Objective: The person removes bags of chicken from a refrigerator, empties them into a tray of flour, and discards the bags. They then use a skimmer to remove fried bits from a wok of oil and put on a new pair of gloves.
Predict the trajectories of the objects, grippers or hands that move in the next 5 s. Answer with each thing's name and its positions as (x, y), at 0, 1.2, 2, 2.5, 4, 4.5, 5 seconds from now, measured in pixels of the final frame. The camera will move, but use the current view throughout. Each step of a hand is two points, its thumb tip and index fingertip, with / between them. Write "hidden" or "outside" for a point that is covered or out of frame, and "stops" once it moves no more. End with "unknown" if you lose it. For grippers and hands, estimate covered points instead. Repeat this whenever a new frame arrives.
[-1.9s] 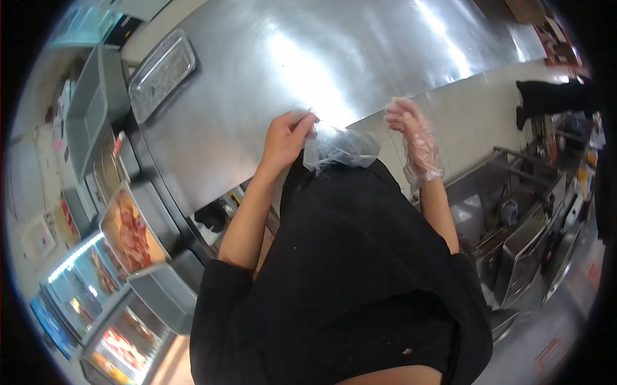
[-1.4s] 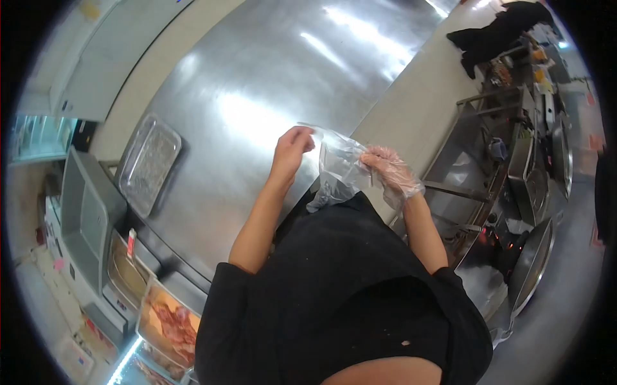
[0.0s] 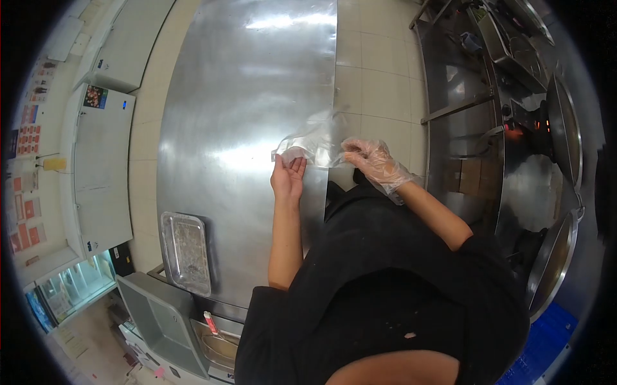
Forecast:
clear disposable plastic glove: (316, 141) (332, 153) (415, 132) (462, 121) outside outside outside
fine-mesh skimmer with wire handle: (527, 56) (527, 56) (527, 56) (527, 56) hidden hidden (535, 27)
left hand: (280, 150)/(289, 146) (326, 159)/(321, 175) (411, 143)/(405, 141) (458, 107)/(453, 107) outside outside outside
right hand: (347, 152)/(346, 146) (339, 180)/(339, 161) (426, 143)/(428, 143) (482, 120)/(477, 122) (541, 56)/(542, 58) unknown

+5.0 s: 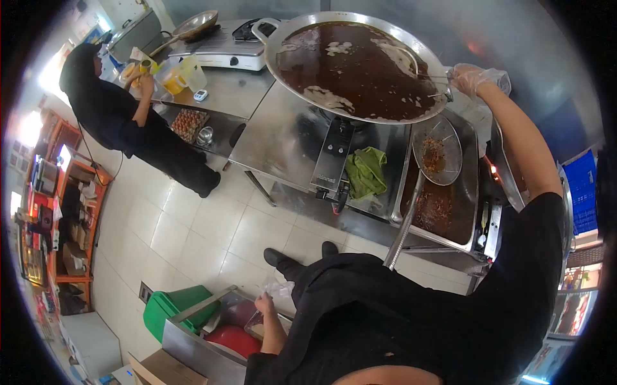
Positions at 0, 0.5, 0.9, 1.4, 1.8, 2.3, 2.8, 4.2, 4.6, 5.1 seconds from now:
clear disposable plastic glove: (278, 292) (284, 292) (278, 286) (277, 289) (276, 282) (278, 282) (278, 283) (263, 258) (267, 236) (273, 236)
fine-mesh skimmer with wire handle: (397, 65) (363, 92) (326, 79) (317, 76) (330, 66) (352, 25) (365, 11) (392, 46) (478, 150) (467, 197)
left hand: (265, 290)/(269, 294) (277, 300)/(280, 304) (268, 292)/(271, 296) (268, 295)/(271, 299) (265, 285)/(267, 290) (268, 286)/(269, 290) (268, 286)/(270, 291) (257, 257)/(256, 262) (261, 225)/(258, 230) (265, 228)/(262, 233)
right hand: (457, 80)/(457, 78) (428, 92)/(435, 90) (419, 97)/(429, 99) (415, 98)/(416, 99) (423, 98)/(428, 108) (436, 74)/(435, 79) (437, 65)/(438, 74) (458, 119)/(456, 128) (486, 259)/(488, 255) (471, 277)/(467, 289)

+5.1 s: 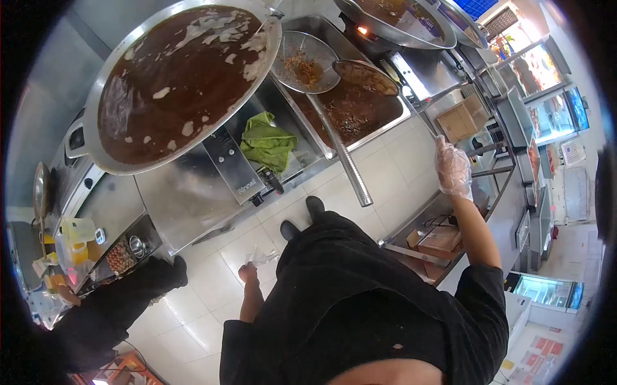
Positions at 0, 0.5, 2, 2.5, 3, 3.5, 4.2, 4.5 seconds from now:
clear disposable plastic glove: (261, 257) (256, 254) (265, 281) (265, 282) (261, 271) (259, 259) (276, 250) (308, 229)
fine-mesh skimmer with wire handle: (368, 78) (377, 10) (159, 97) (138, 111) (170, 55) (364, 20) (309, 67) (314, 64)
left hand: (250, 259)/(252, 264) (245, 255)/(248, 260) (258, 286)/(262, 288) (263, 291)/(267, 294) (254, 277)/(257, 280) (253, 265)/(255, 268) (269, 249)/(269, 255) (319, 227)/(313, 232)
right hand: (438, 141)/(442, 150) (431, 116)/(434, 106) (215, 76)/(228, 68) (200, 88)/(221, 89) (262, 57)/(274, 61) (443, 118)/(443, 115) (379, 115)/(375, 115) (391, 180)/(394, 173)

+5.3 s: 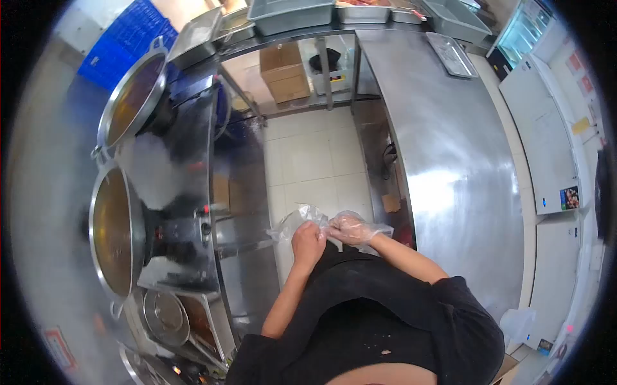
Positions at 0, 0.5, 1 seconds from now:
clear disposable plastic glove: (299, 220) (283, 121) (305, 56)
left hand: (322, 228)/(315, 235) (295, 126)/(290, 129) (299, 61)/(293, 60)
right hand: (329, 231)/(335, 227) (309, 127)/(315, 128) (318, 61)/(322, 63)

